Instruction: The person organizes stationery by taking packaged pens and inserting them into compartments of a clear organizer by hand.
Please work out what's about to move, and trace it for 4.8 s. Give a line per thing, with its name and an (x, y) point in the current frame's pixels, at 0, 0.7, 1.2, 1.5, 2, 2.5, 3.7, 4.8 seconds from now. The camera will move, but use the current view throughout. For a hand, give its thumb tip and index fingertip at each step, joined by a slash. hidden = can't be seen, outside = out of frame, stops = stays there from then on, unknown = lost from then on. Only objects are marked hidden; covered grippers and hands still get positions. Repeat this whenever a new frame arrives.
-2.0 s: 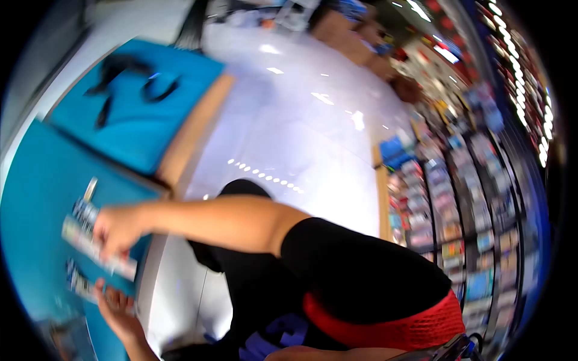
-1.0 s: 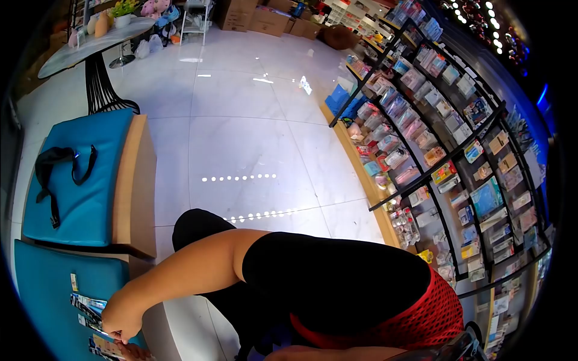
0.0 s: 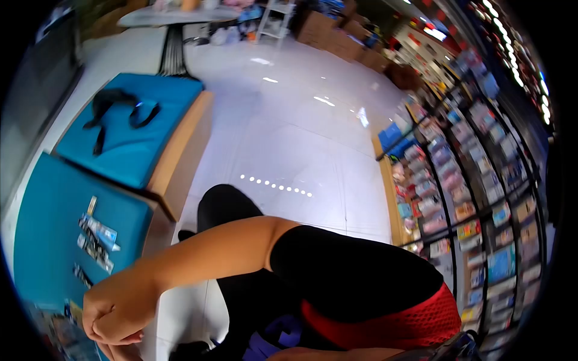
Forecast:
bundle of packaged pens: (77, 314) (90, 299) (104, 278) (100, 278) (93, 284) (87, 284) (95, 289) (92, 298)
blue and orange pen pack: (103, 233) (103, 233) (103, 233) (103, 229) (103, 229) (95, 271) (82, 276) hidden
blue pen pack with white top: hidden (111, 238) (111, 238) (111, 238) (111, 238) (111, 238) (105, 280) (98, 294)
left hand: (109, 303)/(116, 299) (96, 297)/(105, 295) (109, 278)/(117, 279) (102, 275)/(112, 276) (92, 278)/(103, 278) (85, 279)/(96, 278) (87, 281)/(98, 275) (87, 290)/(90, 283)
right hand: (111, 333)/(140, 343) outside (104, 234)/(105, 228) (109, 234)/(114, 222) (110, 233)/(117, 227) (107, 276)/(111, 274) (112, 276)/(106, 275) (119, 310)/(116, 308)

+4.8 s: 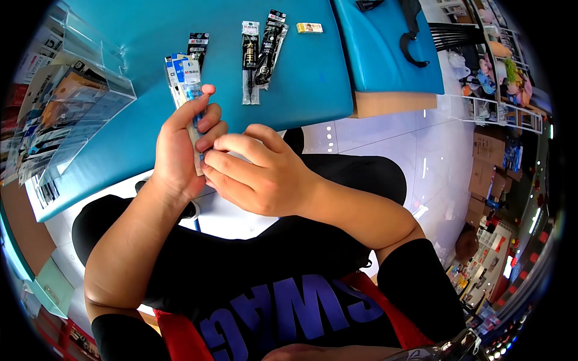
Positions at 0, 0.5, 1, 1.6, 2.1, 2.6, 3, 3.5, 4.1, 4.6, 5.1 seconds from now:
bundle of packaged pens: (188, 108) (192, 110) (169, 97) (186, 63) (192, 63) (189, 78) (173, 74) (170, 78) (169, 87) (154, 87) (154, 83)
blue pen pack with white top: (194, 104) (195, 111) (174, 94) hidden hidden hidden hidden hidden hidden hidden hidden
black pen pack: (197, 51) (197, 51) (197, 51) (197, 51) (201, 65) (189, 63) (166, 65) (160, 68) (157, 77) (146, 83) (151, 76)
left hand: (196, 91)/(213, 92) (177, 88)/(211, 92) (165, 75)/(187, 84) (195, 79)/(174, 74) (205, 88)/(188, 93) (203, 74)/(212, 80) (180, 61)/(194, 62) (175, 56)/(183, 67) (180, 60)/(182, 74) (155, 65)/(160, 71) (161, 56)/(164, 61)
right hand: (219, 175)/(218, 170) (225, 179)/(220, 175) (217, 173)/(209, 168) (243, 64)/(253, 47) (210, 79)/(219, 79) (195, 54)/(197, 57) (212, 95)/(227, 82) (196, 123)/(187, 110) (197, 114)/(191, 105) (189, 126)/(192, 115) (194, 129)/(185, 127)

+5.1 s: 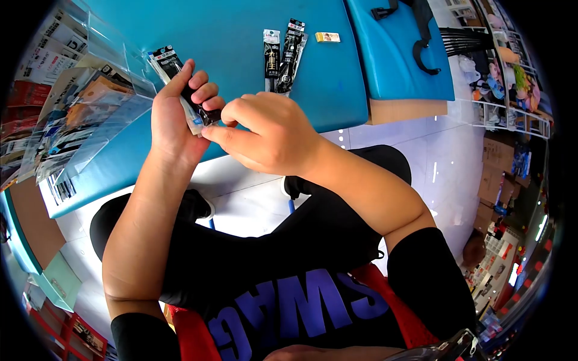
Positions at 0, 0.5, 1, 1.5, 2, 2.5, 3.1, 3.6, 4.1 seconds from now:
bundle of packaged pens: (182, 90) (188, 88) (182, 79) (194, 77) (222, 57) (220, 52) (225, 58) (226, 69) (227, 72)
black pen pack: (186, 87) (190, 80) (177, 80) (188, 78) (214, 52) (210, 49) (215, 56) hidden hidden
black pen pack: (290, 56) (290, 56) (290, 56) (276, 47) (249, 62) (258, 58) (262, 62) (246, 72) (239, 80)
clear pen pack with gray top: (300, 54) (300, 54) hidden hidden hidden hidden (236, 70) hidden hidden
left hand: (189, 64)/(192, 69) (195, 63)/(202, 66) (189, 60)/(202, 56) (205, 61)/(217, 61) (213, 46)/(251, 61) (230, 56)/(251, 66) (237, 59)/(252, 69) (224, 56)/(253, 62) (225, 52)/(253, 60)
right hand: (223, 136)/(217, 135) (220, 158)/(212, 148) (295, 49)/(312, 58) (271, 55)/(285, 57) (241, 60)/(245, 67) (254, 52)/(251, 55) (257, 61)/(247, 62) (240, 77)/(235, 78) (241, 93)/(261, 42)

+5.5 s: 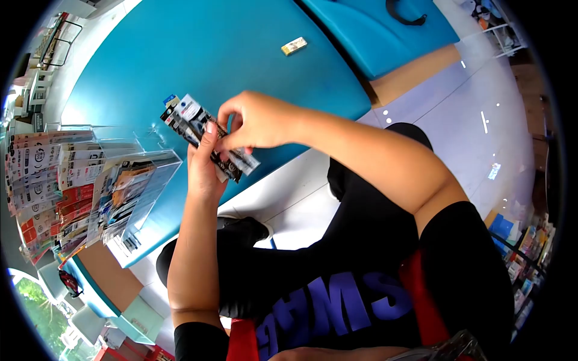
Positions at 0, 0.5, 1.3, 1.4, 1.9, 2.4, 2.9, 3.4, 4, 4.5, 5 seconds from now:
clear acrylic organizer: (88, 190) (88, 190) (88, 190) (88, 190) (88, 190) (88, 190) (81, 190) (74, 199) (63, 223) (74, 230) (78, 233)
bundle of packaged pens: (201, 137) (197, 171) (152, 269) (136, 270) (110, 267) (110, 248) (114, 252) (118, 246) (120, 245) (120, 246) (121, 241)
black pen pack with white top: (215, 134) (209, 178) hidden hidden hidden hidden hidden hidden hidden hidden hidden
left hand: (207, 126)/(223, 126) (219, 167)/(223, 170) (163, 273)/(165, 258) (148, 272)/(150, 259) (106, 262)/(112, 257) (102, 242)/(105, 236) (109, 244)/(113, 242) (115, 241)/(115, 230) (115, 237)/(119, 234) (117, 240)/(119, 234) (120, 236)/(121, 228)
right hand: (218, 151)/(224, 137) (206, 162)/(213, 154) outside unknown

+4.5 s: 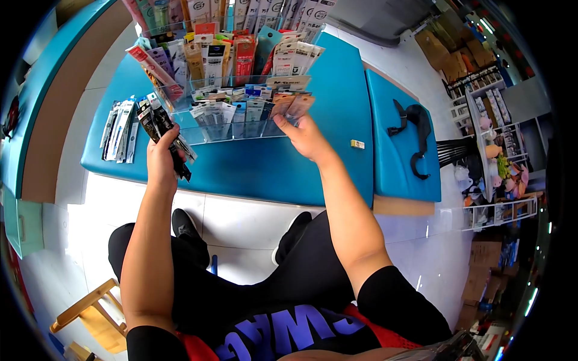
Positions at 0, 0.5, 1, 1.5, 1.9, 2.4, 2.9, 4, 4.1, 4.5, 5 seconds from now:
clear acrylic organizer: (230, 65) (219, 71) (220, 68) (205, 81) stops
bundle of packaged pens: (164, 134) (162, 132) (160, 130) (143, 137) (156, 169) (115, 153) (126, 154) (132, 154) (132, 152) (137, 146) (141, 152)
black pen pack: hidden hidden hidden hidden (164, 170) (119, 148) (130, 152) (139, 164) (143, 166) (154, 148) (187, 83)
black pen pack with white top: hidden hidden hidden (149, 130) (171, 175) (181, 94) (164, 118) (170, 99) (171, 98) hidden hidden
left hand: (176, 126)/(177, 126) (173, 127)/(176, 124) (171, 126)/(172, 128) (157, 137)/(162, 135) (176, 189)/(175, 184) (129, 148)/(135, 148) (141, 153)/(144, 153) (139, 151)/(151, 149) (142, 153)/(152, 153) (152, 148)/(163, 150) (150, 141)/(160, 145)
right hand: (274, 116)/(273, 109) (271, 119)/(272, 116) (270, 122)/(273, 119) (277, 151)/(293, 155) (172, 160)/(176, 151) (188, 89)/(191, 81) (168, 110)/(171, 105) (147, 126)/(161, 116) (142, 140)/(158, 138) (156, 113)/(163, 109) (196, 48)/(200, 40)

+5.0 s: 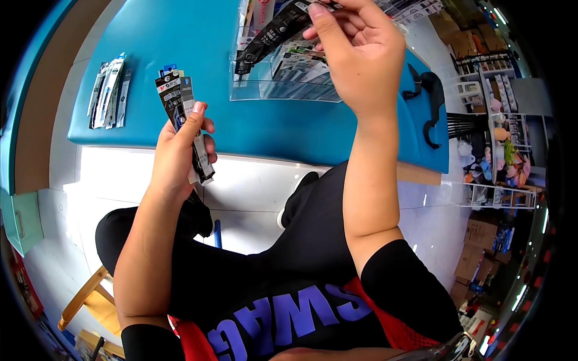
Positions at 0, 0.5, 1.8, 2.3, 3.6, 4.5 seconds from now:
bundle of packaged pens: (184, 117) (195, 120) (219, 115) (215, 115) (217, 115) (241, 107)
black pen pack: (179, 113) (189, 113) (223, 115) (218, 118) (221, 117) (244, 112)
black pen pack: (278, 32) (257, 63) hidden hidden hidden hidden
clear pen pack with gray top: (190, 106) (202, 104) (251, 103) (292, 45) hidden hidden
left hand: (200, 103)/(207, 107) (215, 108)/(218, 117) (234, 111)/(244, 110) (227, 103)/(232, 106) (234, 106)/(238, 101) (277, 130)/(262, 127)
right hand: outside (269, 52)/(269, 48) (258, 68)/(261, 71) (309, 27)/(309, 21) (335, 7)/(331, 4) (306, 37)/(307, 34)

